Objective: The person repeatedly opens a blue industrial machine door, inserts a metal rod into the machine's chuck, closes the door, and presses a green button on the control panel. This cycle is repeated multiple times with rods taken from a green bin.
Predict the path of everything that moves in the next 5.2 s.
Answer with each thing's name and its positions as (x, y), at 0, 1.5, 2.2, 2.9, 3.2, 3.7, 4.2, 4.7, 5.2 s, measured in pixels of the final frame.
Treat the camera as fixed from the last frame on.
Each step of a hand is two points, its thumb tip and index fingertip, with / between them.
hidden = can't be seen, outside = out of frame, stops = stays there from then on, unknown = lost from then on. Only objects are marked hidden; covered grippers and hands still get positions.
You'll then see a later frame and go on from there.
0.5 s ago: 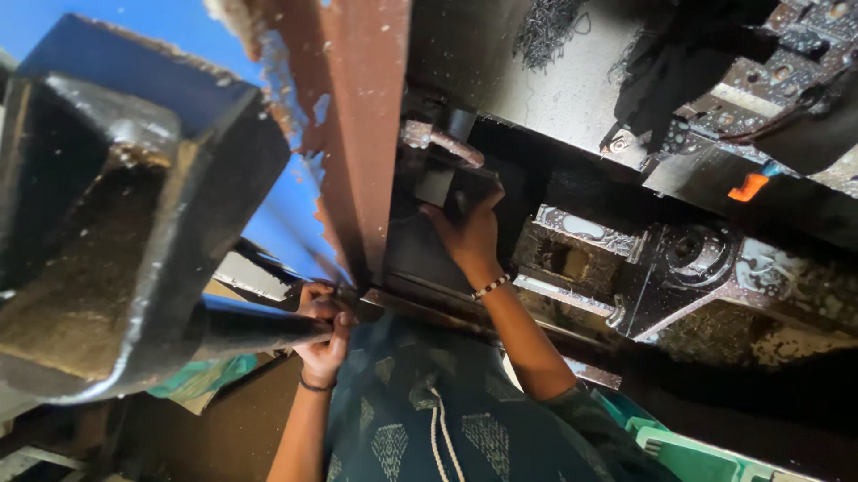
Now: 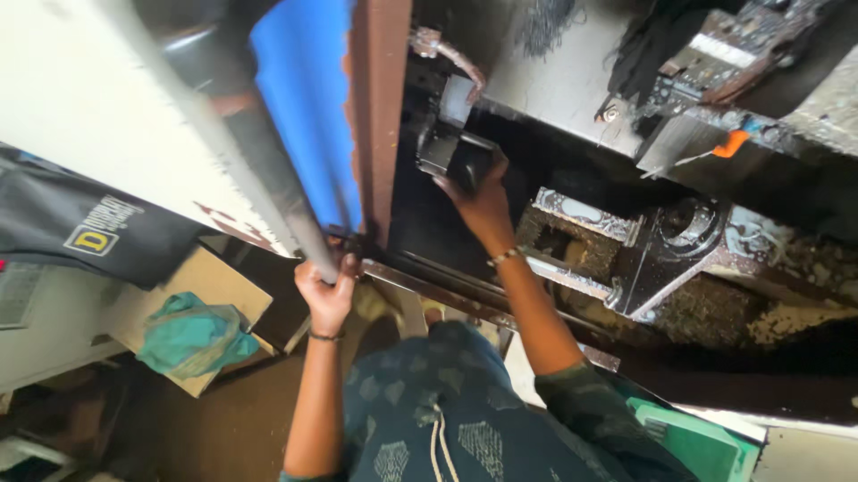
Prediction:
blue sliding machine door with windows: (311, 120) (298, 350) (523, 464) (582, 467) (582, 467) (582, 467) (582, 467) hidden hidden
left hand: (350, 253)/(348, 263) (360, 235)/(344, 214) (550, 308)/(540, 283) outside outside outside outside outside outside
right hand: (442, 180)/(497, 151) outside outside outside outside outside outside outside outside

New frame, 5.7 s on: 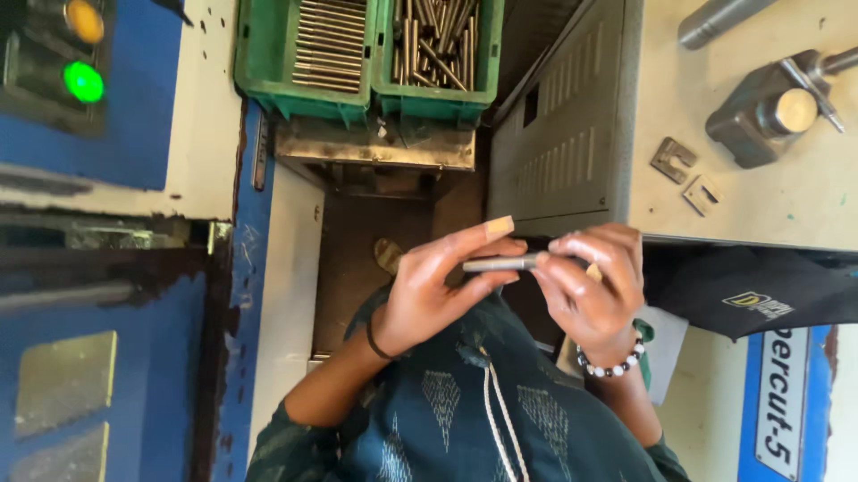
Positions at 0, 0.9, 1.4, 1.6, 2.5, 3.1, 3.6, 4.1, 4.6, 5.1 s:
shiny metal rod: (507, 264) (349, 139) (368, 218) (365, 228) (124, 288) (140, 262) (156, 272) (161, 279) (150, 267) (154, 248)
dark metal rod: hidden hidden hidden hidden (380, 120) (221, 414) (214, 392) (210, 399) (194, 422) (156, 441)
left hand: (503, 275)/(500, 218) (354, 103)/(367, 83) (360, 184)/(365, 173) (336, 202)/(341, 190) (125, 258)/(73, 291) (143, 246)/(95, 257) (143, 255)/(91, 269) (145, 263)/(89, 273) (147, 255)/(105, 261) (158, 243)/(128, 251)
right hand: (529, 256)/(543, 252) (441, 39)/(441, 17) (451, 46)/(432, 44) (441, 43)/(425, 32) (374, 99)/(367, 107) (197, 402)/(202, 403) (198, 390)/(199, 399) (173, 387)/(202, 408) (139, 400)/(184, 422) (107, 403)/(149, 439)

